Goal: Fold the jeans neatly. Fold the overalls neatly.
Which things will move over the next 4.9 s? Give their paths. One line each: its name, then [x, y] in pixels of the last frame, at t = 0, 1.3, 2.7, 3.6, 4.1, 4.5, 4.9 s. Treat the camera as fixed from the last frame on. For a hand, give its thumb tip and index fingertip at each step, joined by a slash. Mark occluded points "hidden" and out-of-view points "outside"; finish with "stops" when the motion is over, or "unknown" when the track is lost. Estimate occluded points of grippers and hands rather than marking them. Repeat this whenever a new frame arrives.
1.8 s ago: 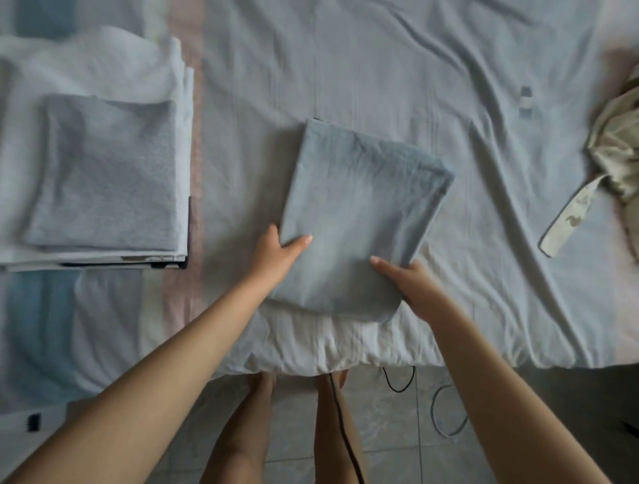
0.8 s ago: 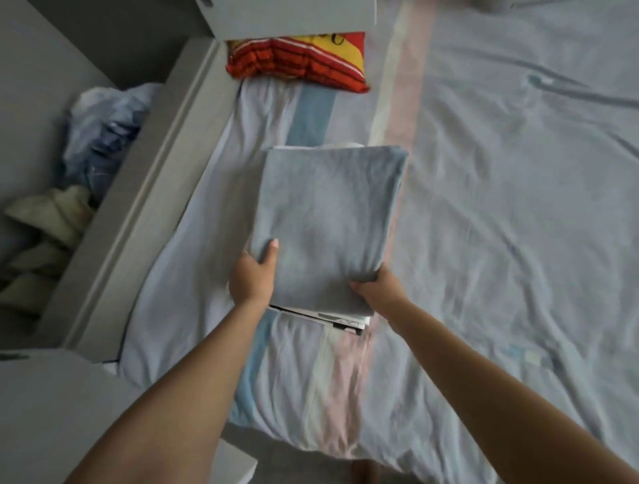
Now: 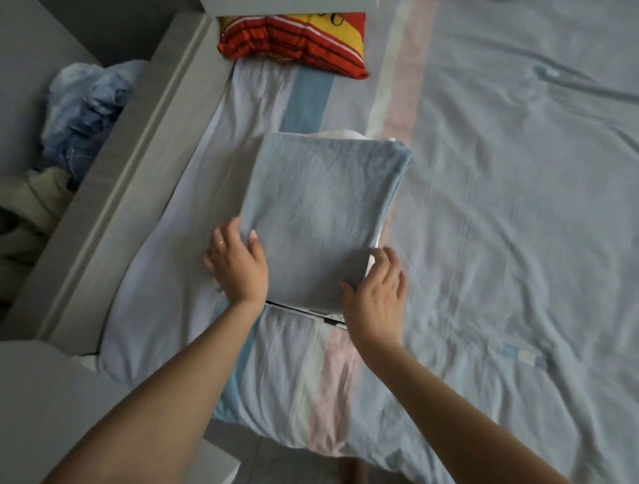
folded light blue jeans: [319, 220] hidden [301, 217] stops
cream animal-print overalls: outside outside outside outside [578, 232] [532, 168] [612, 165]
left hand: [252, 234]/[239, 224] outside unknown
right hand: [349, 280]/[370, 250] outside unknown

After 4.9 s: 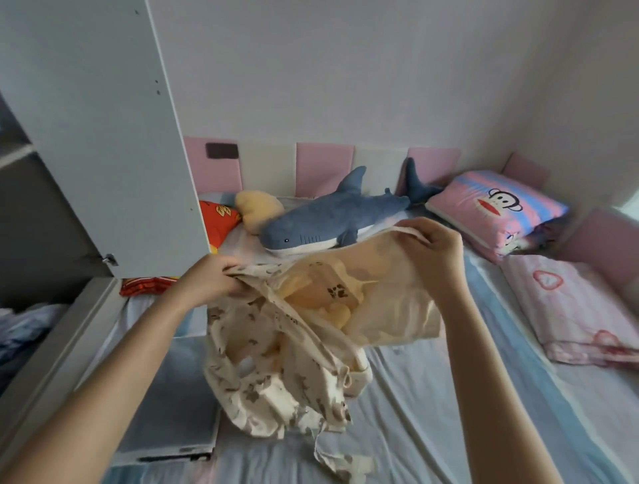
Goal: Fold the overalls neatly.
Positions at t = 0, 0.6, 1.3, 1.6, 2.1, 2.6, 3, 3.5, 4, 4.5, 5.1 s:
cream animal-print overalls: [305, 334] [338, 352] [309, 335] [307, 331] [299, 355] [311, 327] [319, 422] [328, 325] [351, 148] [332, 310] [325, 355]
left hand: [263, 296]/[258, 277] [310, 313]/[325, 316] [274, 239]/[276, 233] [238, 251]/[255, 243] [271, 276]/[273, 272] [218, 247]/[233, 233] [216, 429]/[223, 439] [280, 223]/[293, 223] [274, 65]/[295, 63] [257, 325]/[267, 317] [255, 394]/[272, 389]
right hand: [396, 233]/[393, 226] [387, 246]/[402, 222] [317, 350]/[320, 354] [398, 299]/[387, 305] [377, 339]/[375, 334] [437, 274]/[421, 249] [456, 447]/[445, 459] [438, 255]/[434, 251] [492, 110]/[475, 86] [417, 348]/[405, 334] [403, 407]/[380, 418]

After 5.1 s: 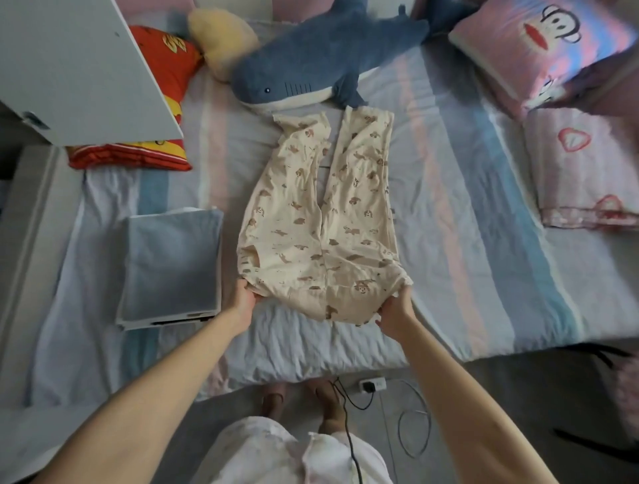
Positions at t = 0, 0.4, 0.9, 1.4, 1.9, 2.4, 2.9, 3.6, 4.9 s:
cream animal-print overalls: [323, 234] [322, 236] [323, 239] [319, 239] [320, 252] [318, 259] [318, 260] [321, 220] [320, 231]
left hand: [250, 277]/[268, 272] [301, 292]/[274, 278] [278, 334]/[282, 335] [296, 310]/[294, 291] [272, 327]/[287, 316] [252, 338]/[280, 321] [273, 325]/[283, 320] [304, 266]/[293, 257] [301, 303]/[306, 296]
right hand: [405, 283]/[379, 290] [350, 298]/[350, 293] [360, 348]/[362, 350] [346, 272]/[351, 277] [363, 330]/[364, 315] [368, 349]/[360, 320] [364, 329]/[365, 324] [318, 274]/[322, 272] [316, 298]/[314, 304]

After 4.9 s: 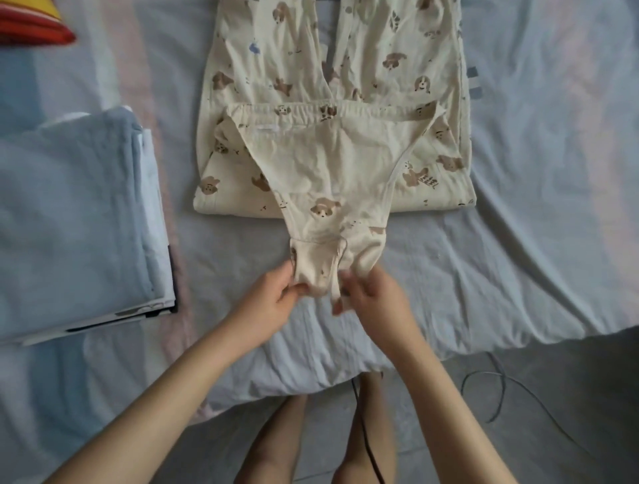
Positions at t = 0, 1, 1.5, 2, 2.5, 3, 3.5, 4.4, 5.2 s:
cream animal-print overalls: [334, 115] [331, 132] [330, 107] [333, 70] [335, 71] [334, 65] [333, 76] [335, 187] [336, 197]
left hand: [309, 286]/[318, 270] [360, 336]/[358, 335] [321, 166]/[336, 170] [272, 102]/[272, 91] [288, 122]/[280, 121] [267, 132]/[234, 93] [224, 109]/[220, 113] [266, 336]/[254, 325] [281, 356]/[270, 344]
right hand: [340, 271]/[337, 285] [397, 262]/[362, 244] [322, 317]/[299, 299] [387, 97]/[402, 78] [359, 99]/[363, 96] [397, 90]/[455, 80] [417, 132]/[446, 94] [468, 336]/[458, 315] [410, 349]/[417, 349]

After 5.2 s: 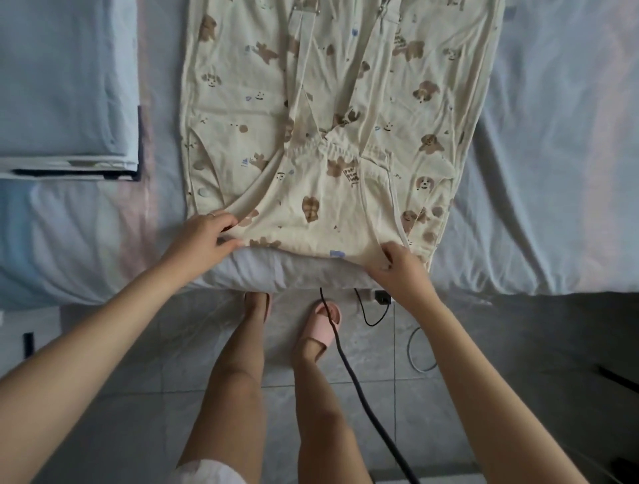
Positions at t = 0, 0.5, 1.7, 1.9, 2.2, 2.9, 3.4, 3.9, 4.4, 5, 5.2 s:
cream animal-print overalls: [332, 90] [328, 96] [333, 60] [335, 66] [338, 44] [353, 8] [354, 7] outside [342, 36] [338, 55] [339, 59]
left hand: [241, 245]/[233, 232] [294, 200]/[298, 173] [297, 140]/[291, 127] [293, 147]/[291, 122] [300, 122]/[289, 76] outside outside outside [283, 176]/[272, 159] [299, 139]/[294, 148] [288, 140]/[291, 137]
right hand: [370, 263]/[377, 264] [363, 202]/[365, 206] [361, 137]/[363, 123] [382, 150]/[401, 138] [397, 82]/[412, 75] outside outside outside [379, 184]/[386, 174] [355, 139]/[365, 149] [352, 137]/[355, 149]

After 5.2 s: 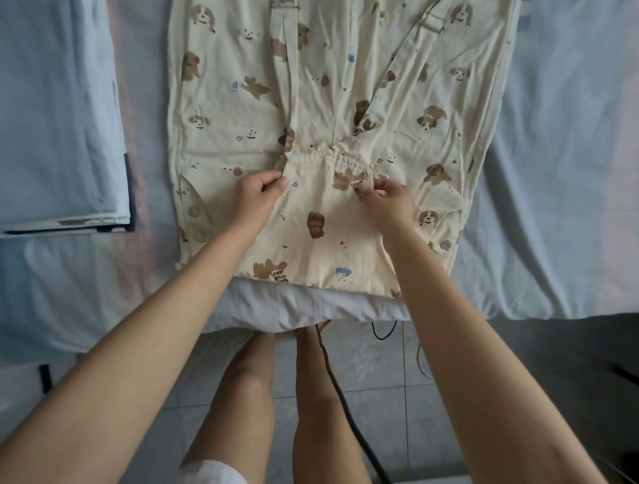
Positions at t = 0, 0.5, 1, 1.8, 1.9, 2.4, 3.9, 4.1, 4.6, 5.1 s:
cream animal-print overalls: [334, 98] [329, 116] [329, 116] [325, 140] [326, 143] [322, 137] hidden hidden hidden hidden
left hand: [284, 180]/[288, 176] [290, 234]/[288, 206] [243, 254]/[244, 222] [220, 238]/[217, 250] [220, 235]/[214, 243] [225, 269]/[185, 235] unknown
right hand: [352, 177]/[356, 184] [308, 237]/[310, 200] [346, 270]/[351, 235] [403, 280]/[407, 283] [399, 278]/[405, 283] [402, 286]/[417, 287] unknown

